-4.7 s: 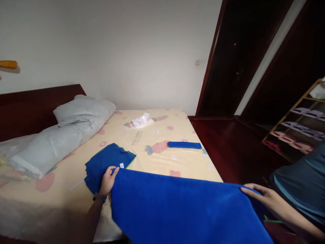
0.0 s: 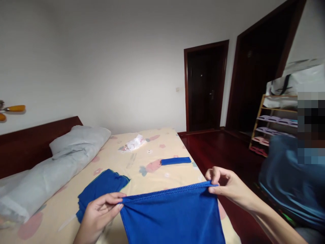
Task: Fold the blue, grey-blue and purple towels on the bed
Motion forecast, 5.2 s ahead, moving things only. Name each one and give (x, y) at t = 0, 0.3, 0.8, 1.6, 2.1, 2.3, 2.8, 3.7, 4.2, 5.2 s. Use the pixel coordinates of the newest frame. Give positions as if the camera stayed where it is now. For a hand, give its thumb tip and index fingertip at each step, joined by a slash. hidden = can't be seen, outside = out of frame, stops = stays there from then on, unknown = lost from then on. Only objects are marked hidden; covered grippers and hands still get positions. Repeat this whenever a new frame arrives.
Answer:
blue towel: (172, 218) (179, 233) (184, 240) (171, 199) (169, 196) (169, 196) (169, 196) (169, 196) (170, 198) (170, 202)
right hand: (207, 188)/(216, 185) (228, 206)/(238, 204) (238, 223)/(243, 225) (180, 170)/(181, 171) (182, 187)/(180, 181) (185, 221)/(181, 205) (178, 227)/(173, 210) (192, 231)/(185, 216) (197, 228)/(191, 217) (199, 220)/(198, 224)

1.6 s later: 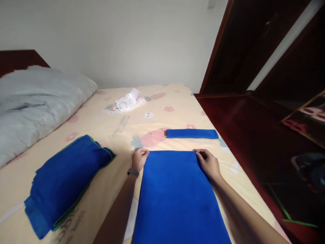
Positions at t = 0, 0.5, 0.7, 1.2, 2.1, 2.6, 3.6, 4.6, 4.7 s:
blue towel: (177, 198) (177, 204) (177, 204) (177, 204) (177, 204) (179, 207) (179, 224) stops
left hand: (149, 152)/(149, 153) (155, 189)/(159, 176) outside/(171, 239) outside outside/(154, 240) outside outside outside outside
right hand: (197, 153)/(196, 152) (204, 191)/(199, 177) outside/(202, 229) outside outside/(205, 243) outside outside outside outside

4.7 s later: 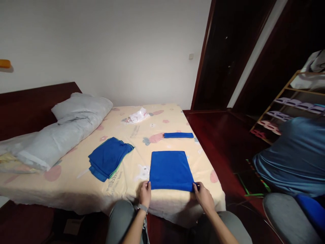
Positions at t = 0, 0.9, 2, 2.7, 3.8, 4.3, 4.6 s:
left hand: (149, 182)/(150, 184) (154, 182)/(156, 180) (166, 196)/(167, 183) (152, 190)/(155, 181) (150, 183)/(154, 181) (152, 177)/(151, 175) (152, 176)/(150, 174)
right hand: (194, 184)/(195, 185) (189, 183)/(190, 185) (173, 198)/(171, 185) (194, 191)/(191, 179) (192, 181)/(191, 179) (192, 177)/(192, 177) (193, 176)/(192, 176)

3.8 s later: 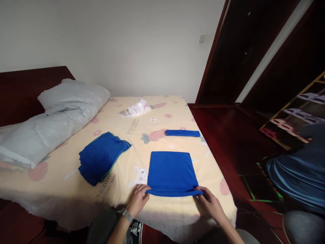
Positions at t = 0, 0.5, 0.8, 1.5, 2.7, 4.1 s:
left hand: (147, 193)/(152, 190) (150, 185)/(149, 181) (149, 184)/(148, 180) (147, 181)/(147, 181) (169, 196)/(168, 179) (163, 189)/(162, 175)
right hand: (198, 193)/(196, 188) (198, 187)/(197, 186) (199, 185)/(197, 184) (198, 186)/(200, 182) (173, 192)/(172, 179) (178, 190)/(175, 176)

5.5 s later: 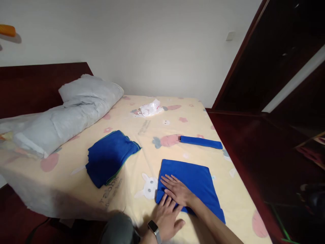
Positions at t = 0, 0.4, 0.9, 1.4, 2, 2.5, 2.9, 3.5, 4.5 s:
blue towel: (189, 186) (189, 186) (189, 186) (189, 186) (189, 186) (187, 182) (186, 179) stops
left hand: (185, 224)/(184, 203) (183, 223)/(185, 200) (176, 209)/(177, 191) (172, 206)/(176, 190) (158, 203)/(168, 190) (158, 195)/(162, 187) (162, 183)/(160, 179) (160, 181)/(158, 177) (177, 196)/(180, 183)
right hand: (166, 190)/(160, 179) (162, 165)/(159, 157) (190, 179)/(185, 168) (209, 176)/(206, 167) (219, 222)/(212, 203) (221, 212)/(216, 203) (217, 195)/(214, 194) (216, 197)/(216, 191) (194, 201)/(192, 185)

